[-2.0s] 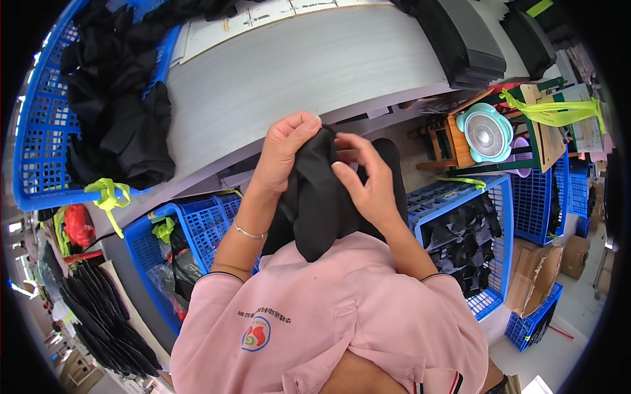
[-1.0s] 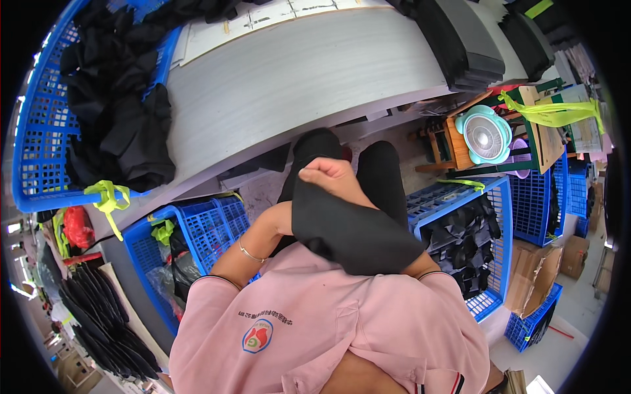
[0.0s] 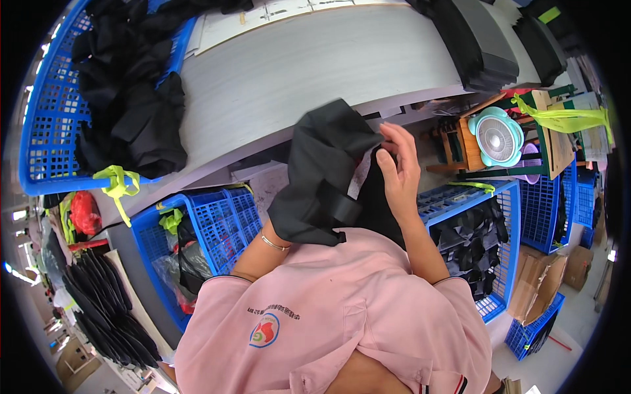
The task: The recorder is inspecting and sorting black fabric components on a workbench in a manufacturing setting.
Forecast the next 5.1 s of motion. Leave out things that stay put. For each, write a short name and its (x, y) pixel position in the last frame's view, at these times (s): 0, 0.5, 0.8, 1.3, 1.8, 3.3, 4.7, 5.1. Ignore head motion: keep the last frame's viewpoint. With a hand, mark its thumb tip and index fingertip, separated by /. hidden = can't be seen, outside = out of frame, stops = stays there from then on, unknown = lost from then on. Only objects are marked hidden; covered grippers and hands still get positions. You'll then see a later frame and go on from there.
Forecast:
black fabric pouch with strap loop: (320, 175) (324, 173) (331, 157) (315, 162) (325, 62) (355, 64) (337, 54) (338, 48)
dark gray foam sheet: (487, 32) (487, 32) (487, 32) (487, 32) (487, 32) (487, 32) (481, 29) (454, 46)
left hand: (346, 170)/(358, 156) (341, 168)/(346, 142) (334, 168)/(343, 145) (327, 155)/(333, 134) (314, 121)/(314, 104) (338, 99)/(337, 88) (308, 82)/(314, 69) (364, 118)/(363, 96)
right hand: (384, 147)/(386, 130) (385, 147)/(379, 156) (392, 124)/(387, 99) (371, 167)/(369, 159) (386, 41)/(383, 35) (375, 97)/(372, 86) (474, 43)/(481, 40) (454, 91)/(456, 89)

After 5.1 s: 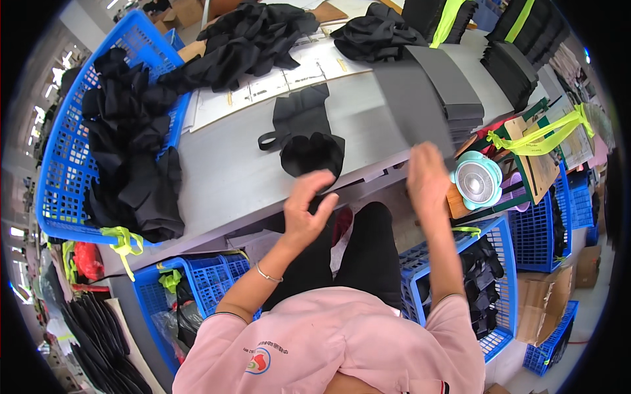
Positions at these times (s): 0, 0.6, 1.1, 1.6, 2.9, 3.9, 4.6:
black fabric pouch with strap loop: (306, 133) (306, 133) (306, 133) (306, 133) (364, 182) (356, 185) (348, 182)
dark gray foam sheet: (414, 106) (342, 219) (319, 222) (359, 219) hidden hidden hidden
left hand: (331, 194)/(329, 175) (324, 210)/(360, 198) (310, 219)/(345, 216) (323, 202)/(313, 186) (343, 236)/(341, 198) (351, 240)/(376, 212) (347, 240)/(367, 206)
right hand: (415, 153)/(416, 151) (359, 274)/(357, 273) (357, 258)/(363, 256) (370, 243)/(368, 230) (375, 195)/(365, 184) (378, 207)/(361, 197) (372, 198)/(356, 194)

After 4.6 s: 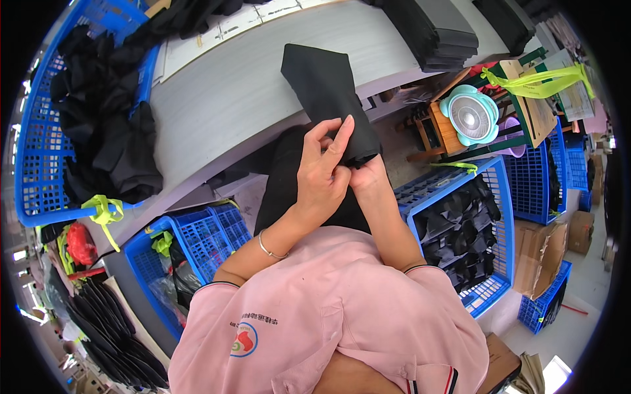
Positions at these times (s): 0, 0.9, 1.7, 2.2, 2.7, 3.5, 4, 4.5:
black fabric pouch with strap loop: (330, 98) (316, 91) (306, 84) (319, 72) (300, 74) (295, 104) (315, 152) (341, 168)
left hand: (335, 166)/(354, 123) (319, 153)/(328, 115) (277, 143)/(284, 136) (307, 138)/(313, 134) (304, 142)/(299, 138) (266, 144)/(275, 133) (294, 166)/(295, 152) (313, 189)/(315, 174)
right hand: (359, 121)/(342, 117) (341, 104)/(330, 99) (309, 128)/(307, 118) (296, 133)/(291, 111) (287, 119)/(295, 114) (293, 165)/(296, 152) (360, 148)/(356, 136) (359, 158)/(355, 159)

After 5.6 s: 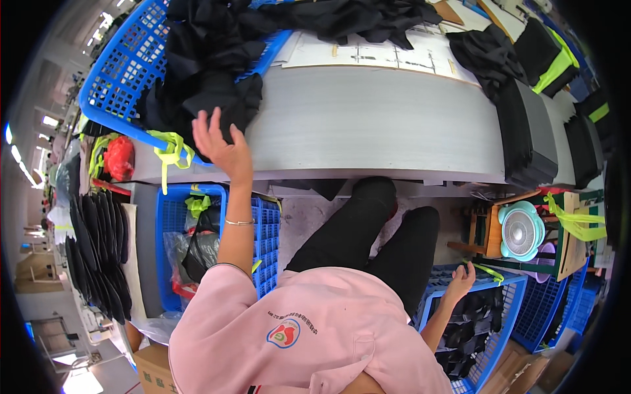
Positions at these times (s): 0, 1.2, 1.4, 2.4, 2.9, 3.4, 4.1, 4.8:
black fabric pouch with strap loop: (215, 106) (421, 160) (422, 161) (434, 204) (441, 210) (434, 223) (420, 232) (412, 253)
left hand: (231, 128)/(220, 113) (406, 192)/(407, 177) (409, 180)/(408, 166) (420, 284)/(423, 279) (435, 235)/(431, 166) (428, 244)/(427, 170) (407, 247)/(415, 191) (383, 242)/(364, 233)
right hand: (461, 267)/(469, 263) (448, 191)/(442, 185) (448, 195)/(443, 187) (401, 232)/(404, 218) (402, 259)/(404, 247) (393, 254)/(395, 238) (399, 234)/(402, 214) (394, 240)/(392, 223)

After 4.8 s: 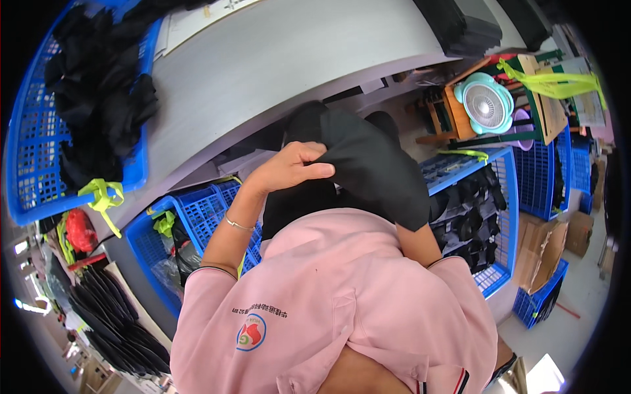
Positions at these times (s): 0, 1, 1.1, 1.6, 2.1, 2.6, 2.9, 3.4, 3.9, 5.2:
black fabric pouch with strap loop: (375, 167) (342, 98) (327, 98) (301, 126) (302, 126) (304, 139) (339, 185) (326, 111) (284, 112) (279, 160)
left hand: (335, 170)/(312, 168) (310, 82)/(312, 81) (303, 73)/(307, 74) (254, 63)/(261, 64) (280, 89)/(290, 88) (274, 101)/(295, 105) (307, 148)/(328, 149) (305, 145)/(319, 127) (300, 124)/(295, 103) (297, 126)/(305, 99)
right hand: (343, 162)/(331, 146) (317, 117)/(313, 104) (314, 122)/(306, 106) (348, 184)/(339, 173) (354, 99)/(352, 95) (346, 119)/(341, 114) (338, 107)/(331, 117) (307, 179)/(304, 160) (317, 159)/(312, 144) (360, 107)/(357, 84)

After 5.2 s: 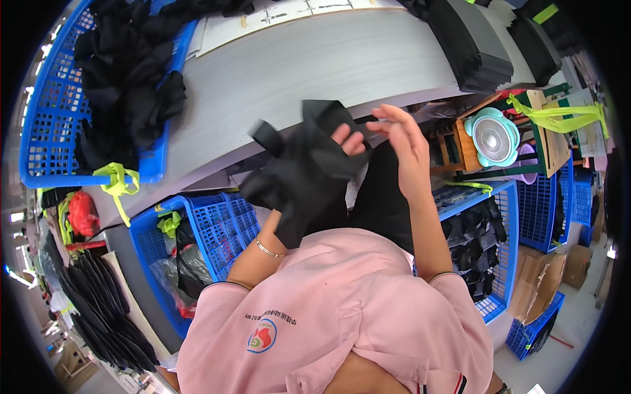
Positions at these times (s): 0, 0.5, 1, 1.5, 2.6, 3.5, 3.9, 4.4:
black fabric pouch with strap loop: (304, 172) (322, 188) (325, 188) (314, 115) (333, 56) (326, 52) stops
left hand: (325, 143)/(332, 118) (354, 173)/(359, 149) (314, 171)/(334, 158) (292, 140)/(304, 121) (329, 94)/(325, 84) (312, 85)/(309, 72) (157, 344)/(210, 344) outside
right hand: (383, 131)/(382, 110) (381, 137)/(382, 125) (369, 164)/(367, 154) (397, 88)/(388, 83) (349, 101)/(358, 95) (383, 83)/(390, 68) (471, 35)/(482, 28) (472, 55)/(477, 51)

